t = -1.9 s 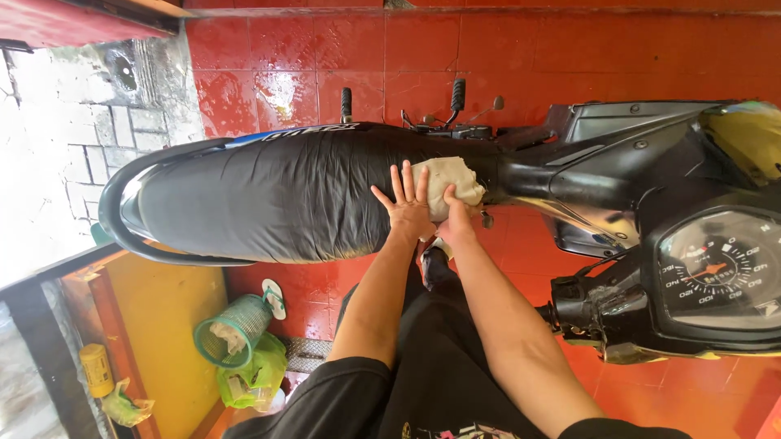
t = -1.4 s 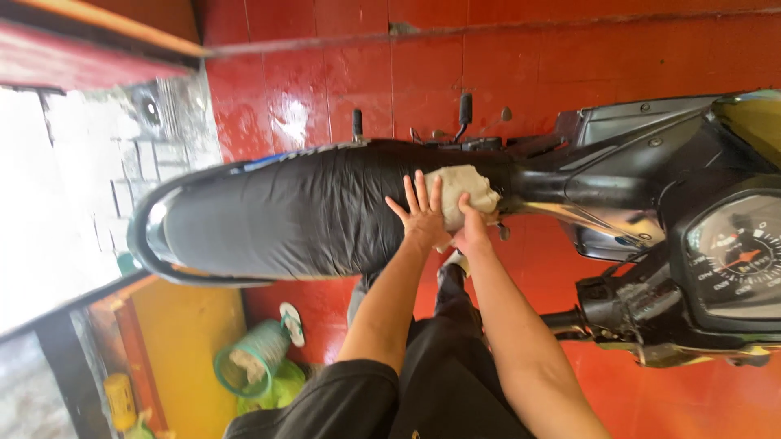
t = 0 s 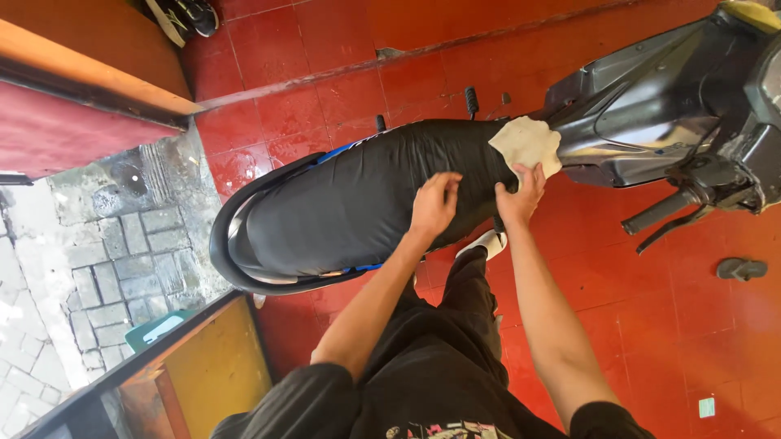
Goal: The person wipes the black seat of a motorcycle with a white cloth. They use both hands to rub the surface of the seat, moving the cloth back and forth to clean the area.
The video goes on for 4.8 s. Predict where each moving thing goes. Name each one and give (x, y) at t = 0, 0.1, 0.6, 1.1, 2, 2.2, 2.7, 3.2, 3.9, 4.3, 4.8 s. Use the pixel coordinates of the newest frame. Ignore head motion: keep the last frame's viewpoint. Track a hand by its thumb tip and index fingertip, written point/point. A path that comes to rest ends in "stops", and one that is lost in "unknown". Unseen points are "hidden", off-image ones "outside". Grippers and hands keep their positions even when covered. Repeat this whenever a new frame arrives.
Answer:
off-white cleaning cloth: (526, 146) (531, 148) (487, 204) (454, 185) (408, 145) (406, 141) (406, 141) (408, 139) (434, 150) (450, 133) (463, 110)
left hand: (454, 188)/(460, 180) (454, 214)/(460, 205) (473, 235)/(468, 179) (413, 192)/(436, 180) (401, 124)/(389, 118) (399, 124)/(385, 122) (396, 124)/(385, 124) (398, 120)/(386, 121) (423, 126)/(417, 114) (458, 109)/(446, 117) (460, 88)/(452, 98)
right hand: (498, 186)/(513, 169) (504, 184)/(518, 168) (496, 197)/(489, 196) (479, 184)/(469, 179) (413, 124)/(415, 113) (415, 123)/(415, 113) (415, 123)/(414, 112) (416, 121)/(416, 110) (453, 136)/(457, 130) (456, 122)/(460, 116) (474, 106)/(473, 101)

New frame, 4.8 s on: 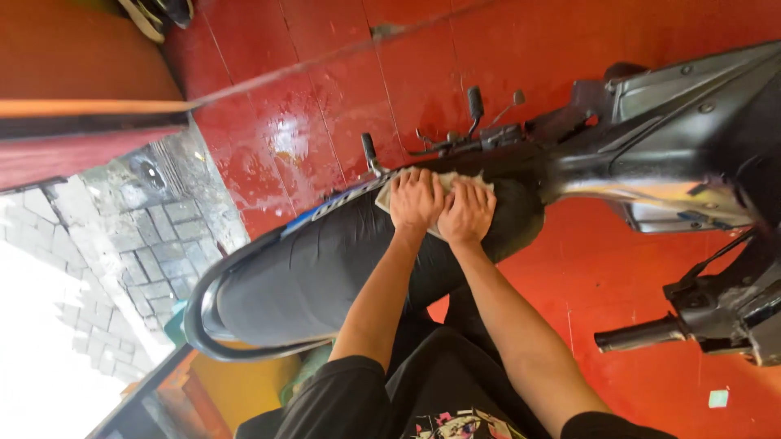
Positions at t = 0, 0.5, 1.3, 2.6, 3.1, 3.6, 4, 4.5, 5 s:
off-white cleaning cloth: (442, 198) (440, 196) (439, 213) (531, 248) (488, 216) (487, 200) (483, 199) (480, 200) (481, 226)
left hand: (436, 176)/(430, 181) (436, 179)/(429, 184) (431, 188)/(424, 187) (501, 212)/(484, 189) (495, 271)/(480, 207) (492, 258)/(475, 195) (492, 255)/(473, 195) (484, 252)/(469, 198) (474, 256)/(470, 229)
right hand: (456, 190)/(454, 185) (449, 192)/(450, 186) (453, 208)/(458, 196) (511, 314)/(506, 301) (472, 216)/(520, 198) (472, 203)/(524, 189) (474, 206)/(515, 186) (469, 199)/(510, 188) (475, 223)/(505, 214)

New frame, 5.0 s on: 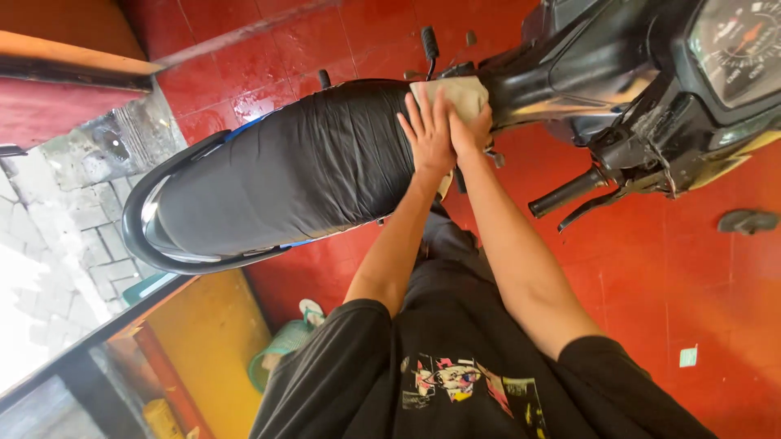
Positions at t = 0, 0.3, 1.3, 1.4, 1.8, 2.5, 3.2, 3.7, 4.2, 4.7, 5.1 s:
off-white cleaning cloth: (454, 102) (460, 154) (438, 275) (433, 267) (402, 179) (394, 161) (392, 162) (395, 171) (438, 223) (465, 103) (462, 76)
left hand: (446, 136)/(440, 88) (461, 188)/(444, 161) (405, 278)/(418, 266) (405, 265)/(409, 256) (396, 194)/(371, 150) (383, 197)/(377, 145) (388, 189)/(382, 141) (377, 205)/(368, 151) (437, 249)/(417, 230) (446, 141)/(424, 95) (459, 139)/(434, 72)
right hand: (449, 103)/(481, 101) (459, 164)/(467, 157) (456, 271)/(450, 264) (454, 260)/(450, 250) (419, 172)/(439, 130) (375, 131)/(420, 155) (377, 142)/(414, 158) (396, 174)/(428, 169) (435, 229)/(442, 216) (484, 122)/(516, 104) (439, 51)/(491, 69)

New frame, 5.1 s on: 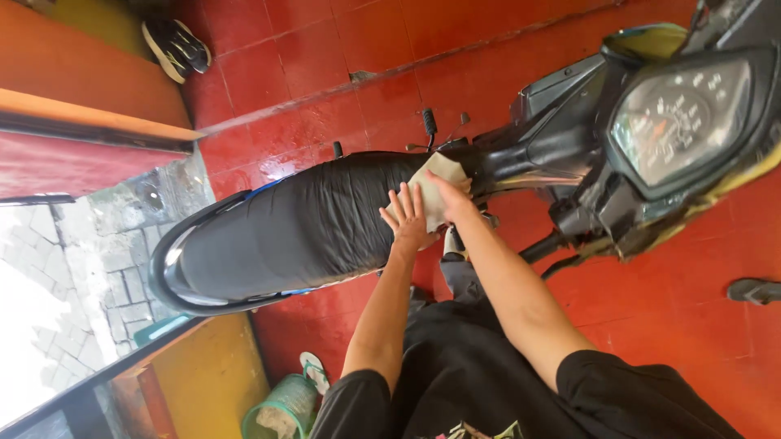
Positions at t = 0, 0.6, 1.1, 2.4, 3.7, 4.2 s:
off-white cleaning cloth: (439, 188) (432, 180) (432, 188) (429, 197) (417, 335) (331, 300)
left hand: (440, 238)/(416, 187) (438, 234)/(418, 189) (436, 213)/(412, 184) (408, 197)/(398, 177) (400, 344)/(395, 339) (309, 277)/(291, 264)
right hand: (418, 171)/(465, 179) (418, 161)/(460, 176) (411, 172)/(455, 177) (452, 184)/(449, 176) (429, 335)/(437, 330) (359, 328)/(364, 286)

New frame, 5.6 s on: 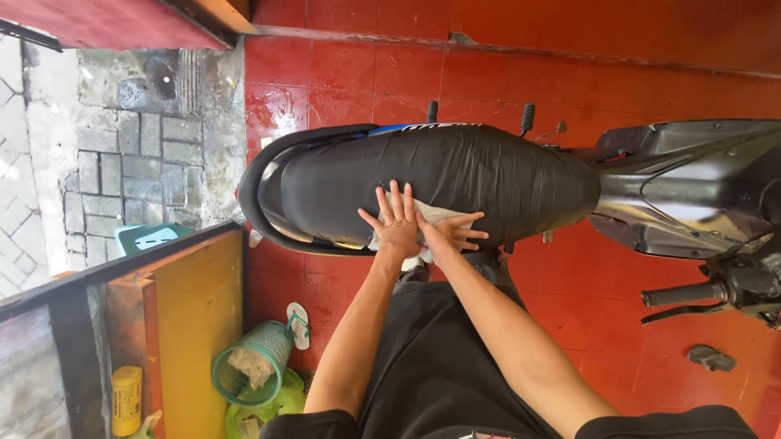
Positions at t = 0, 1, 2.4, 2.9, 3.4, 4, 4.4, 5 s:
off-white cleaning cloth: (427, 227) (468, 271) (522, 212) (520, 222) (508, 233) (577, 202) (595, 181) (588, 174)
left hand: (424, 252)/(405, 186) (431, 274)/(437, 269) (489, 256)/(498, 202) (490, 258)/(500, 206) (484, 240)/(473, 230) (564, 239)/(561, 183) (573, 226)/(587, 163) (564, 220)/(577, 158)
right hand: (413, 212)/(482, 216) (492, 278)/(489, 259) (526, 170)/(538, 215) (519, 183)/(536, 228) (520, 237)/(529, 237) (559, 192)/(612, 181) (574, 183)/(617, 170) (566, 175)/(612, 161)

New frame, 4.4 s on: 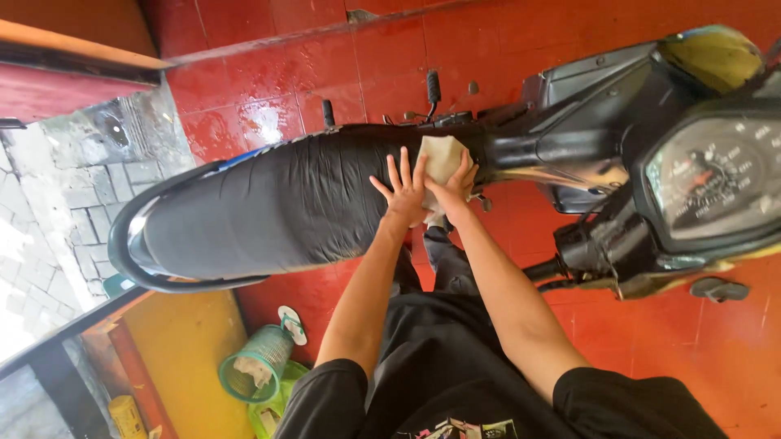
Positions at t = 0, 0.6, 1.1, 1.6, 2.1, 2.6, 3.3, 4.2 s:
off-white cleaning cloth: (441, 168) (441, 160) (439, 178) (440, 195) (434, 180) (397, 242) (429, 254) (363, 142)
left hand: (431, 216)/(422, 155) (432, 209)/(422, 149) (428, 216)/(414, 169) (316, 224)/(292, 199) (303, 214)/(286, 191) (301, 210)/(284, 187) stops
right hand: (421, 176)/(466, 150) (419, 167)/(466, 140) (418, 178)/(477, 156) (396, 240)/(422, 203) (421, 210)/(416, 190) (423, 243)/(413, 241) (463, 261)/(452, 238) (354, 157)/(342, 143)

